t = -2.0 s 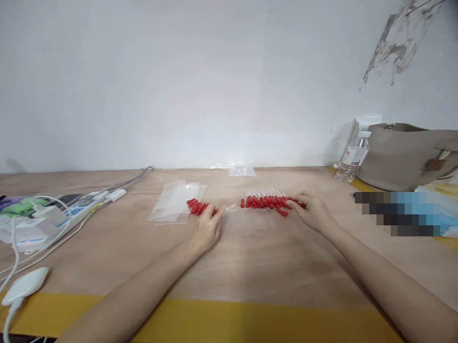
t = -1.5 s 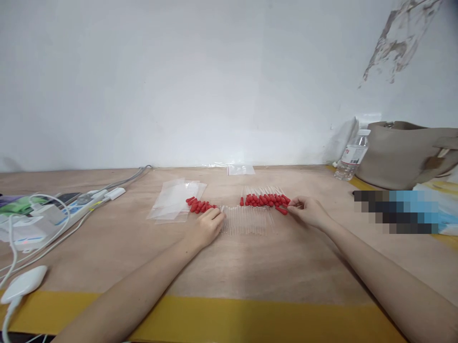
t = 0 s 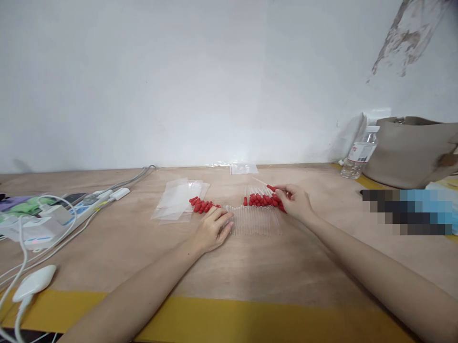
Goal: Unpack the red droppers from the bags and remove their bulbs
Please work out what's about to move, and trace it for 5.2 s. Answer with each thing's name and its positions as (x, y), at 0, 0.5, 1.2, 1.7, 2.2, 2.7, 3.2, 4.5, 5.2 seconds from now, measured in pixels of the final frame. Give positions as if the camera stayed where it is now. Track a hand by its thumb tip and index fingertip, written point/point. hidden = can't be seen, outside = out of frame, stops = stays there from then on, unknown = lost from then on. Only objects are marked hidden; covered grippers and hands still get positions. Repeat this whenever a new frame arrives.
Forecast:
clear dropper tube: (259, 181) (241, 225) (243, 228) (246, 233) (231, 204) (230, 212) hidden hidden hidden
red rubber bulb: (272, 189) (253, 225) (249, 229) (255, 233) (295, 193) (294, 203) hidden hidden hidden
red rubber bulb: hidden hidden hidden hidden hidden hidden (287, 201) (252, 228) (268, 226)
left hand: (231, 223)/(236, 214) (240, 228)/(245, 222) (244, 232)/(244, 232) (243, 233)/(241, 234) (223, 214)/(233, 203) (229, 218)/(232, 221) (237, 225)/(238, 219) (241, 228)/(247, 225) (235, 227)/(239, 225)
right hand: (278, 191)/(273, 190) (261, 224)/(255, 223) (252, 232)/(252, 232) (259, 235)/(254, 233) (297, 196)/(292, 194) (289, 205)/(292, 206) (278, 201)/(279, 202) (253, 230)/(251, 227) (269, 226)/(265, 223)

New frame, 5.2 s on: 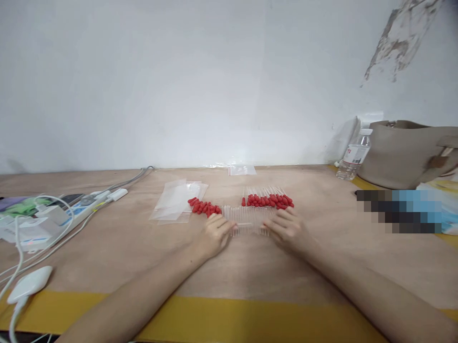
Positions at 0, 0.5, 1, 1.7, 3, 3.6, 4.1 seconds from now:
clear dropper tube: (243, 225) (233, 208) (234, 219) hidden hidden hidden hidden
red rubber bulb: (266, 226) (296, 199) (286, 210) hidden hidden hidden hidden
clear dropper tube: hidden hidden hidden (270, 191) (244, 232) (246, 235) (231, 204)
red rubber bulb: hidden hidden hidden (277, 196) (250, 233) (255, 235) (287, 200)
left hand: (233, 227)/(237, 225) (227, 215)/(235, 211) (236, 226)/(240, 224) (232, 226)/(234, 219) (241, 233)/(242, 232) (240, 236)/(240, 236) (222, 214)/(229, 208)
right hand: (266, 226)/(262, 223) (293, 201)/(291, 197) (280, 213)/(281, 213) (271, 196)/(276, 202) (250, 234)/(251, 234) (258, 234)/(252, 233) (287, 201)/(281, 198)

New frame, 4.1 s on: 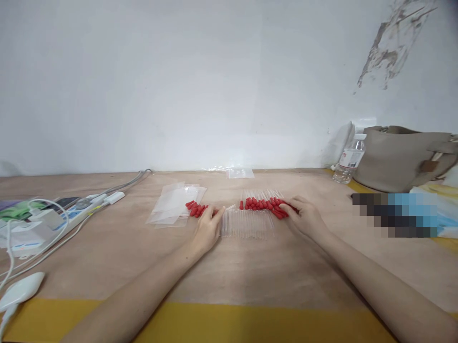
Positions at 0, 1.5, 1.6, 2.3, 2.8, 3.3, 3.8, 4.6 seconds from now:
clear dropper tube: hidden hidden hidden (274, 196) (242, 229) (244, 236) (246, 238) (234, 205)
red rubber bulb: hidden hidden hidden (283, 204) (254, 229) (250, 237) (255, 238) (285, 209)
left hand: (220, 218)/(227, 211) (231, 229)/(233, 223) (230, 229)/(233, 223) (229, 224)/(236, 213) (237, 230)/(241, 227) (240, 237)/(241, 237) (241, 239)/(239, 240) (228, 216)/(235, 213)
right hand: (285, 205)/(279, 201) (274, 208)/(274, 206) (273, 207)/(273, 207) (269, 201)/(267, 204) (253, 238)/(249, 224) (253, 237)/(252, 237) (259, 239)/(251, 237) (283, 212)/(283, 209)

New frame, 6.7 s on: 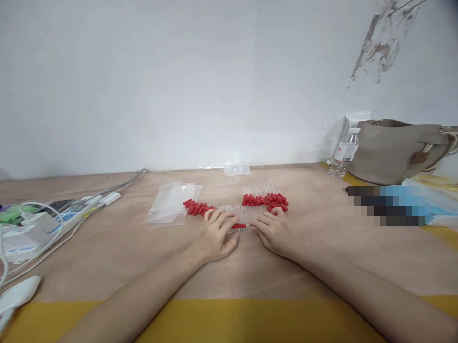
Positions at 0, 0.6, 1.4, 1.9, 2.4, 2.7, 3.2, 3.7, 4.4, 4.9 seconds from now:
clear dropper tube: (250, 226) (245, 234) (258, 206) (248, 211) (241, 222) hidden hidden hidden hidden hidden
red rubber bulb: (239, 226) (239, 234) (207, 207) (186, 195) (184, 202) hidden hidden hidden hidden hidden
clear dropper tube: hidden hidden hidden hidden hidden hidden (243, 191) (242, 202) (246, 227) (245, 233)
red rubber bulb: hidden hidden hidden hidden hidden hidden (246, 198) (246, 212) (250, 230) (250, 234)
left hand: (237, 234)/(240, 224) (239, 234)/(238, 237) (207, 209)/(211, 213) (189, 197)/(188, 193) (187, 197)/(188, 201) (195, 195)/(195, 195) (250, 201)/(244, 196) (248, 215)/(243, 215) (240, 233)/(247, 230) (238, 235)/(243, 234)
right hand: (254, 227)/(251, 227) (252, 233)/(251, 236) (271, 213)/(265, 209) (250, 210)/(248, 213) (237, 223)/(241, 219) (248, 209)/(253, 214) (268, 213)/(273, 221) (259, 210)/(261, 221) (251, 231)/(254, 239) (250, 234)/(256, 238)

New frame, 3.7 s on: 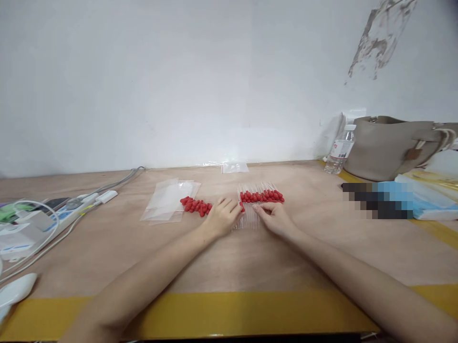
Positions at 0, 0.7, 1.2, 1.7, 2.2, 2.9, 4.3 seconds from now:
clear dropper tube: (238, 198) (241, 223) (241, 229) (233, 219) (231, 205) (237, 217) hidden
red rubber bulb: (242, 209) (246, 226) (246, 230) (258, 219) (286, 190) (287, 201) hidden
left hand: (244, 211)/(240, 211) (236, 228)/(242, 226) (234, 231)/(239, 230) (226, 223)/(227, 224) (225, 209)/(234, 205) (245, 233)/(243, 217) (232, 219)/(237, 208)
right hand: (255, 206)/(257, 217) (247, 226)/(250, 235) (246, 229)/(251, 234) (259, 218)/(259, 221) (285, 194)/(281, 188) (285, 203)/(289, 204) (270, 196)/(270, 198)

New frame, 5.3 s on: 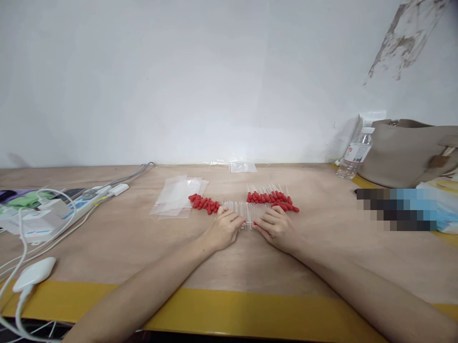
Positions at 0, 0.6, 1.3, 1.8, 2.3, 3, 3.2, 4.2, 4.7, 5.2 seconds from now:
clear dropper tube: (248, 223) (249, 222) (237, 207) (240, 216) hidden hidden hidden hidden hidden hidden
red rubber bulb: (255, 224) (261, 222) (298, 200) (296, 202) hidden hidden hidden hidden hidden hidden
dropper with red bulb: hidden hidden hidden hidden hidden (298, 192) (297, 189) (266, 207) (251, 215) (248, 224)
left hand: (245, 223)/(244, 225) (239, 219)/(239, 221) (233, 210)/(238, 212) (249, 227)/(247, 213) (249, 231)/(247, 212) (249, 230)/(247, 213) (248, 230)/(247, 213) (254, 225)/(254, 213) (245, 218)/(247, 214) (245, 225)/(242, 228)
right hand: (256, 224)/(255, 225) (268, 219)/(259, 218) (302, 203)/(299, 201) (295, 200)/(292, 201) (290, 194)/(298, 200) (297, 190)/(298, 198) (297, 188)/(294, 195) (265, 202)/(264, 208) (263, 212)/(262, 211) (261, 226)/(258, 227)

